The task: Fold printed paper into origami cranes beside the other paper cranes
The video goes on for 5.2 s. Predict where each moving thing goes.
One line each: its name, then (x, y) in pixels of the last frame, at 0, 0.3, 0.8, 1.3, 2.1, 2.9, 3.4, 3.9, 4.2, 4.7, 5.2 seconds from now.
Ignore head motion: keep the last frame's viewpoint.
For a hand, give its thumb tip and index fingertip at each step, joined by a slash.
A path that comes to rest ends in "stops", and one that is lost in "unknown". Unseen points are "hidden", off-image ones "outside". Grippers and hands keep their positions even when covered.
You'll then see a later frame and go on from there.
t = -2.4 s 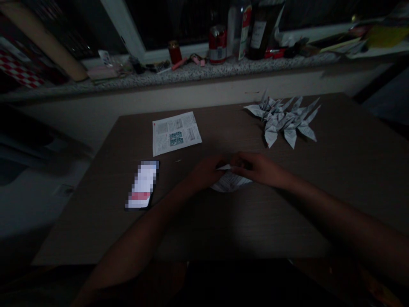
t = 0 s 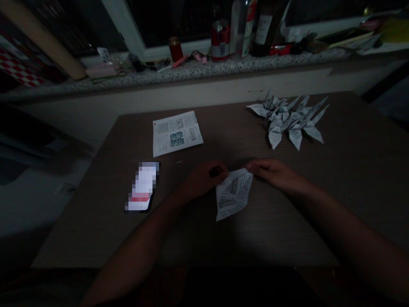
partly folded printed paper crane: (233, 191) (235, 199) (239, 178) (237, 178) (236, 187) (238, 189) (239, 189) (241, 194) (242, 194) (242, 206) (248, 197)
left hand: (229, 176)/(228, 177) (232, 180)/(231, 181) (235, 181)/(233, 161) (221, 170)/(227, 166) (220, 163)/(225, 162) (222, 164)/(224, 162) (219, 163)/(224, 160) (234, 176)/(232, 174) (231, 174)/(231, 177) (233, 185)/(234, 186) (225, 182)/(223, 184)
right hand: (245, 167)/(243, 176) (237, 177)/(235, 180) (246, 164)/(246, 168) (247, 173)/(242, 167) (238, 180)/(239, 184) (239, 183)/(239, 185) (241, 183)/(241, 184) (241, 184)/(240, 185) (240, 178)/(243, 187) (237, 188)/(244, 196) (242, 185)/(247, 193)

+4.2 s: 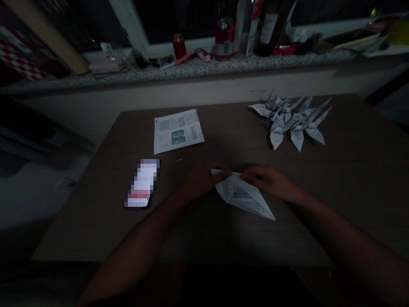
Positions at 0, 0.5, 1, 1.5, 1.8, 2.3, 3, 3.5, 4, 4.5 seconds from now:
partly folded printed paper crane: (242, 194) (242, 205) (248, 197) (244, 189) (241, 173) (232, 167) (231, 176) (230, 177) (234, 177) (235, 177)
left hand: (231, 173)/(231, 176) (233, 184)/(233, 185) (225, 181)/(223, 182) (220, 172)/(219, 172) (226, 167)/(221, 167) (223, 173)/(223, 165) (218, 171)/(221, 167) (221, 171)/(223, 169) (227, 177)/(230, 166) (228, 174)/(231, 171)
right hand: (241, 177)/(242, 186) (237, 188)/(244, 196) (242, 185)/(247, 193) (245, 178)/(244, 183) (247, 167)/(247, 171) (239, 170)/(245, 169) (236, 166)/(235, 161) (237, 169)/(232, 165) (239, 169)/(235, 168) (246, 172)/(235, 168)

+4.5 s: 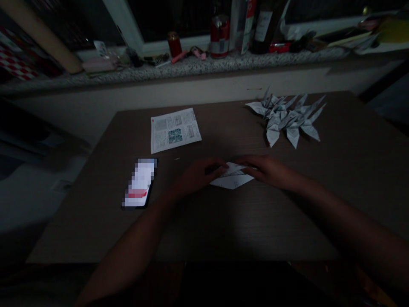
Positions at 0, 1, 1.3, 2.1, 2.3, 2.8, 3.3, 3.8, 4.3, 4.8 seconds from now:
partly folded printed paper crane: (232, 175) (232, 168) (231, 168) (233, 171) (239, 183) (241, 177) (243, 178) (244, 186) (240, 176) (241, 173)
left hand: (225, 172)/(228, 169) (223, 167)/(224, 165) (222, 166)/(223, 164) (222, 170)/(226, 167) (229, 179)/(234, 175) (225, 166)/(225, 167) (224, 167)/(225, 169) (229, 175)/(230, 176) (228, 169)/(225, 173) (224, 167)/(222, 170)
right hand: (243, 170)/(232, 166) (247, 163)/(240, 160) (252, 165)/(240, 160) (257, 156)/(245, 158) (241, 171)/(237, 175) (241, 169)/(241, 171) (242, 170)/(242, 172) (238, 174)/(240, 179) (244, 171)/(242, 170) (248, 167)/(246, 167)

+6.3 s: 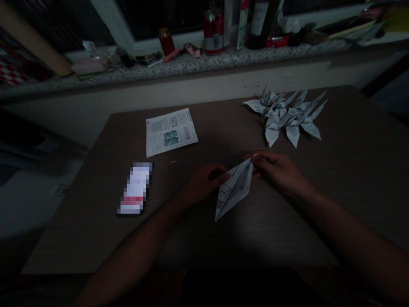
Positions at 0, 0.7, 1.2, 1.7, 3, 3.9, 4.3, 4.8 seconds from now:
left hand: (231, 175)/(230, 177) (231, 177)/(229, 178) (232, 178)/(230, 178) (232, 181)/(231, 180) (225, 185)/(238, 175) (228, 192)/(238, 182) (229, 194)/(239, 183) (229, 199)/(237, 183)
right hand: (249, 158)/(243, 161) (250, 157)/(242, 162) (247, 157)/(242, 162) (248, 156)/(244, 162) (241, 158)/(246, 161) (245, 182)/(234, 167) (242, 182)/(234, 164) (243, 181)/(236, 164)

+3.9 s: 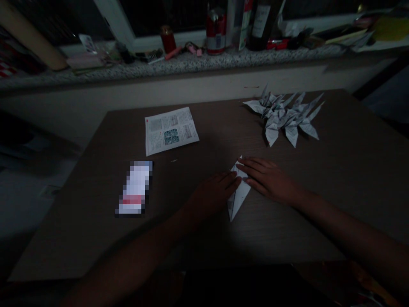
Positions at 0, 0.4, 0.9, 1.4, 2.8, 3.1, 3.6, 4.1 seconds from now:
partly folded printed paper crane: (237, 186) (237, 186) (235, 182) (232, 178) stops
left hand: (230, 191)/(239, 181) (231, 193)/(240, 182) (231, 198)/(239, 182) (220, 192)/(231, 178) (220, 186)/(231, 177) (222, 187)/(228, 172) (222, 195)/(222, 174) (216, 196)/(218, 175)
right hand: (246, 181)/(236, 166) (243, 180)/(235, 164) (245, 180)/(237, 163) (244, 180)/(237, 163) (235, 182)/(225, 164) (233, 184)/(224, 165) (231, 185)/(224, 164) (240, 184)/(235, 159)

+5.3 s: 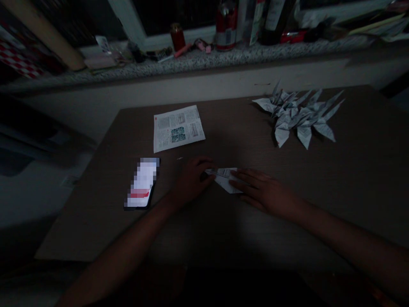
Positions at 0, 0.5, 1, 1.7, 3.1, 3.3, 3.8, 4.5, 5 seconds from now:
partly folded printed paper crane: (230, 180) (229, 180) (230, 180) (233, 178) (230, 169) (232, 172) (233, 173) (232, 177) (232, 179)
left hand: (213, 175)/(217, 168) (210, 174)/(213, 168) (210, 174)/(213, 169) (217, 180)/(222, 175) (217, 179)/(221, 174) (222, 188)/(226, 179) (225, 183)/(227, 168) (218, 182)/(226, 175) (217, 185)/(229, 182)
right hand: (242, 197)/(229, 184) (242, 198)/(229, 184) (243, 194)/(230, 185) (249, 190)/(238, 182) (241, 188)/(232, 174) (241, 186)/(232, 169) (241, 186)/(233, 166) (246, 184)/(248, 184) (243, 195)/(237, 188)

